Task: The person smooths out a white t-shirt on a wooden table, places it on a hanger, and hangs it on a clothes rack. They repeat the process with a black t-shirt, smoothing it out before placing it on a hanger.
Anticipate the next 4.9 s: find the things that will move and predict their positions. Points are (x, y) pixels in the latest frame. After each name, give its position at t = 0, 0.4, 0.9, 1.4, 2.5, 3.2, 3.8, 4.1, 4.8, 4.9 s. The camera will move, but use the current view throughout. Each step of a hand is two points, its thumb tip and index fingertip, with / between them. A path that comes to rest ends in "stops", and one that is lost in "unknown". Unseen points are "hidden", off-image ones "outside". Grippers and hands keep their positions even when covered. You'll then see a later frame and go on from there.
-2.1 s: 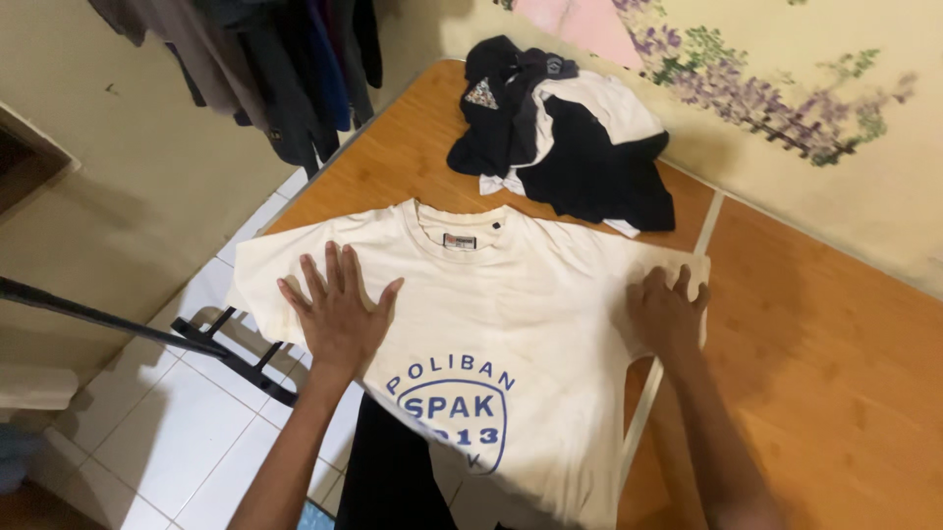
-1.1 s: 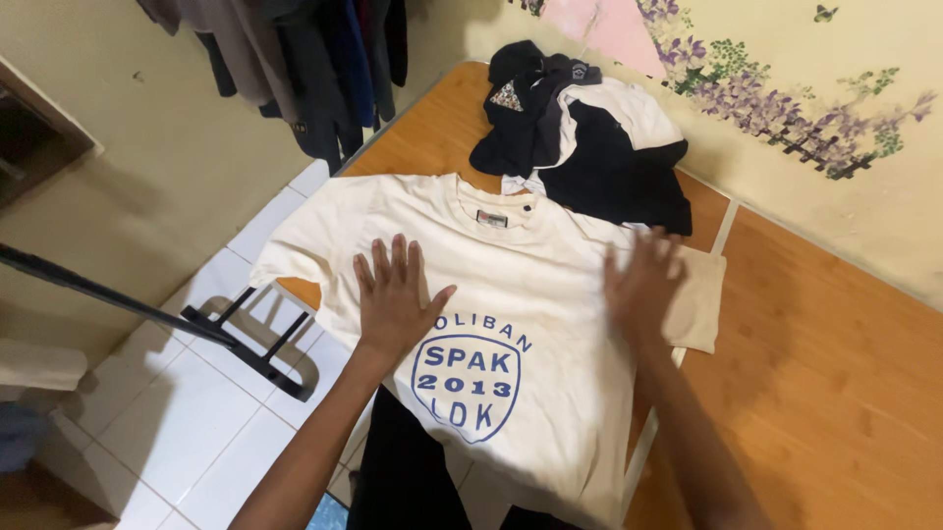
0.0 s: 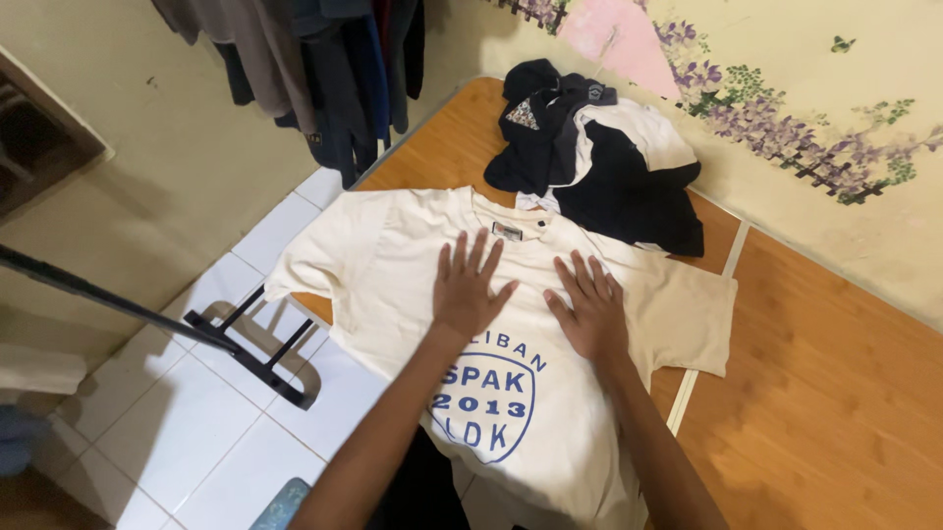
white t-shirt with blue print: (498, 331) (494, 329) (497, 334) (499, 333) (496, 347) (492, 346) (490, 360) stops
left hand: (513, 283)/(494, 240) (383, 252)/(364, 217) (327, 263)/(325, 232) (470, 330)/(455, 285) (467, 334)/(451, 290) (387, 392)/(395, 374) (331, 405)/(314, 406) (449, 364)/(437, 333) (435, 325)/(407, 282) (454, 322)/(421, 287)
right hand: (548, 297)/(560, 262) (551, 295)/(561, 259) (552, 295)/(561, 260) (547, 290)/(560, 256) (567, 435)/(584, 392) (548, 460)/(563, 418) (551, 456)/(565, 414) (537, 414)/(557, 367) (536, 387)/(557, 346) (538, 373)/(555, 342)

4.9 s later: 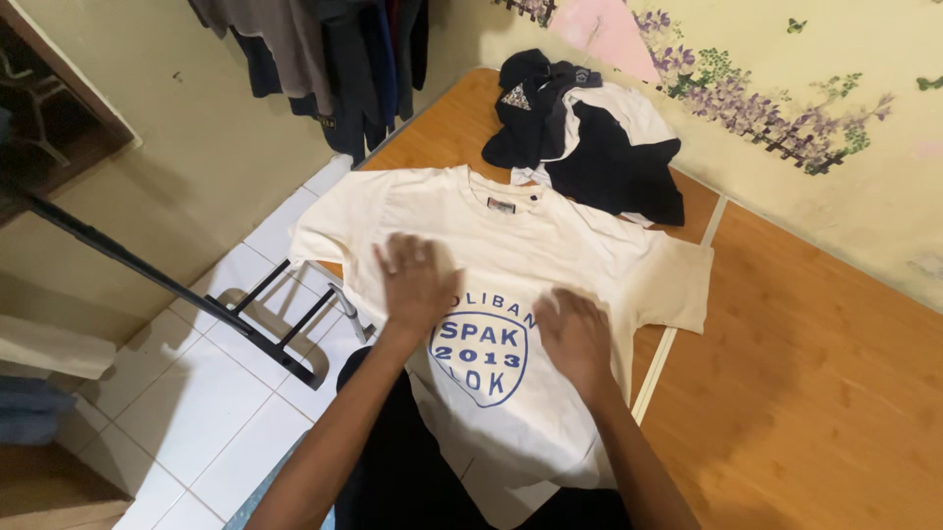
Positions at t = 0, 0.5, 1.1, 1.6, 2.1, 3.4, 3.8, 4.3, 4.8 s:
white t-shirt with blue print: (497, 305) (485, 299) (482, 299) (486, 280) (455, 254) stops
left hand: (458, 272)/(426, 243) (452, 224)/(425, 183) (470, 195)/(455, 155) (454, 234)/(427, 188) (409, 224)/(382, 200) outside outside outside outside
right hand: (536, 314)/(551, 288) (533, 256)/(555, 220) (520, 206)/(552, 169) (523, 253)/(559, 211) (539, 261)/(554, 231) outside outside outside (454, 104)/(439, 118)

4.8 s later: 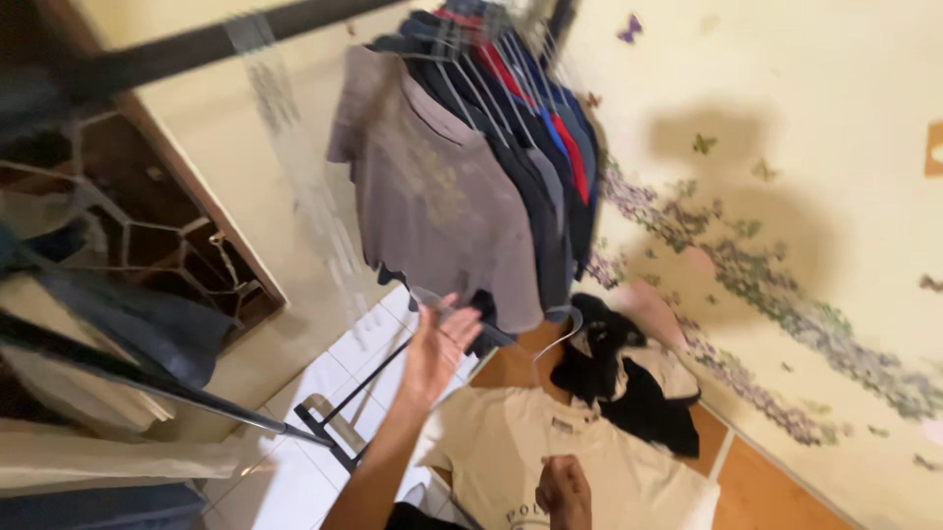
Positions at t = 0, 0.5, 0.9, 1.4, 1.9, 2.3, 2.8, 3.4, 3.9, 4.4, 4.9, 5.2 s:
white t-shirt with blue print: (538, 468) (538, 468) (538, 468) (538, 468) (510, 504) (535, 508) (553, 523) (549, 522) (547, 522) (547, 522) outside outside
thin wire hanger: (501, 386) outside outside outside (585, 522) outside (710, 475) (673, 438) (600, 455) (609, 485) (620, 523) outside
left hand: (418, 311)/(450, 306) (453, 413)/(474, 445) (557, 480)/(571, 515) (559, 493)/(556, 484) (524, 414)/(518, 399) (539, 442)/(537, 434) (558, 478)/(555, 470) (552, 469)/(548, 462) (554, 470)/(551, 463) (560, 480)/(556, 475) (565, 493)/(557, 486) (566, 505)/(562, 499)
right hand: (558, 457)/(547, 461) outside outside outside outside/(608, 513) outside/(626, 524) (655, 477)/(660, 463) (639, 433)/(652, 425) (571, 459)/(564, 458) (622, 500)/(609, 489) outside outside

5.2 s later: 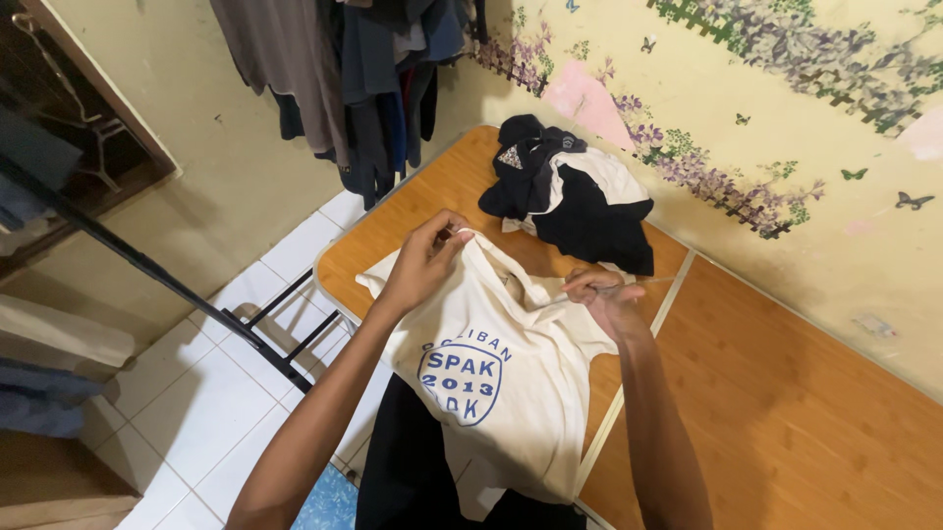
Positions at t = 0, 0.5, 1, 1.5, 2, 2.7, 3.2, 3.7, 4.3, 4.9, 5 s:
white t-shirt with blue print: (486, 356) (492, 360) (493, 362) (496, 366) (498, 378) (501, 372) (507, 377) (507, 378) (509, 378) (508, 385) (501, 389)
thin wire hanger: (560, 290) (551, 279) (553, 276) (552, 281) (543, 303) (558, 285) (560, 285) (572, 289) (573, 283) (553, 290) (546, 292)
left hand: (470, 235)/(467, 236) (461, 232)/(457, 234) (472, 239)/(469, 235) (477, 241)/(474, 240) (512, 283)/(505, 277) (494, 284)/(494, 278) (470, 279)/(463, 263) (465, 312)/(445, 274) (464, 279)/(459, 271) (458, 297)/(453, 283) (466, 296)/(460, 283)
right hand: (637, 290)/(569, 295) (576, 268)/(588, 295) (583, 270)/(590, 293) (566, 283)/(568, 300) (539, 299)/(553, 322) (591, 311)/(598, 296) (634, 322)/(629, 318) (641, 332)/(635, 327) (623, 334)/(620, 334) (623, 339)/(616, 337) (616, 341)/(612, 340)

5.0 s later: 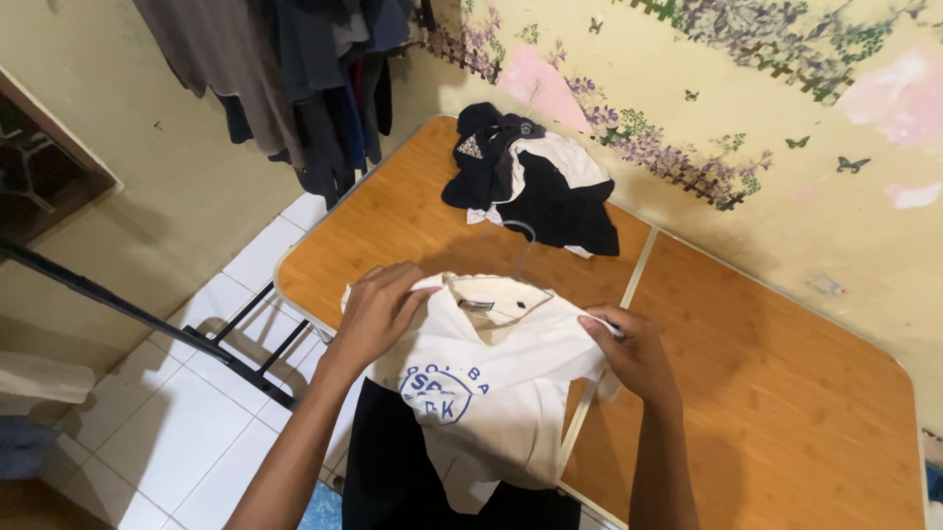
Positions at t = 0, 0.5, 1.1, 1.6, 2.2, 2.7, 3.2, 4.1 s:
white t-shirt with blue print: (474, 380) (471, 380) (478, 382) (478, 386) (504, 376) (505, 372) (518, 380) (472, 369)
thin wire hanger: (513, 280) (500, 281) (501, 286) (492, 278) (562, 262) (625, 243) (550, 267) (468, 240)
left hand: (431, 290)/(424, 278) (414, 292)/(403, 281) (451, 299)/(453, 282) (446, 285)/(451, 273) (388, 305)/(379, 301) (350, 333)/(369, 328) (418, 280)/(401, 240) (352, 274)/(350, 276)
right hand: (585, 322)/(582, 321) (589, 338)/(593, 306) (576, 311)/(573, 308) (577, 321)/(577, 310) (662, 311)/(661, 314) (729, 316)/(729, 319) (655, 315)/(656, 322) (558, 288)/(557, 290)

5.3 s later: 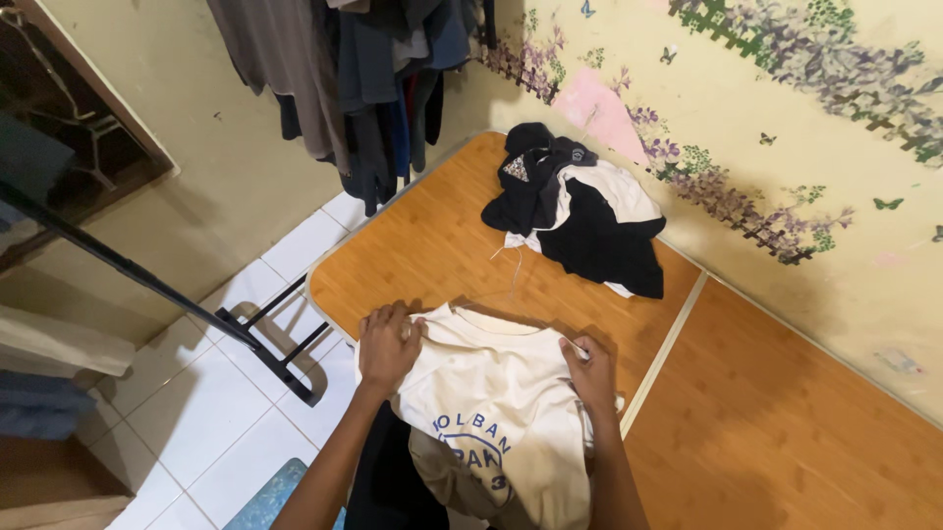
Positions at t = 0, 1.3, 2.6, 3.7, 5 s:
left hand: (421, 324)/(411, 308) (447, 315)/(434, 301) (443, 321)/(429, 307) (443, 321)/(420, 328) (439, 322)/(422, 327)
right hand: (563, 342)/(568, 353) (559, 348)/(559, 354) (547, 344)/(552, 342) (554, 354)/(559, 346) (559, 355)/(561, 346)

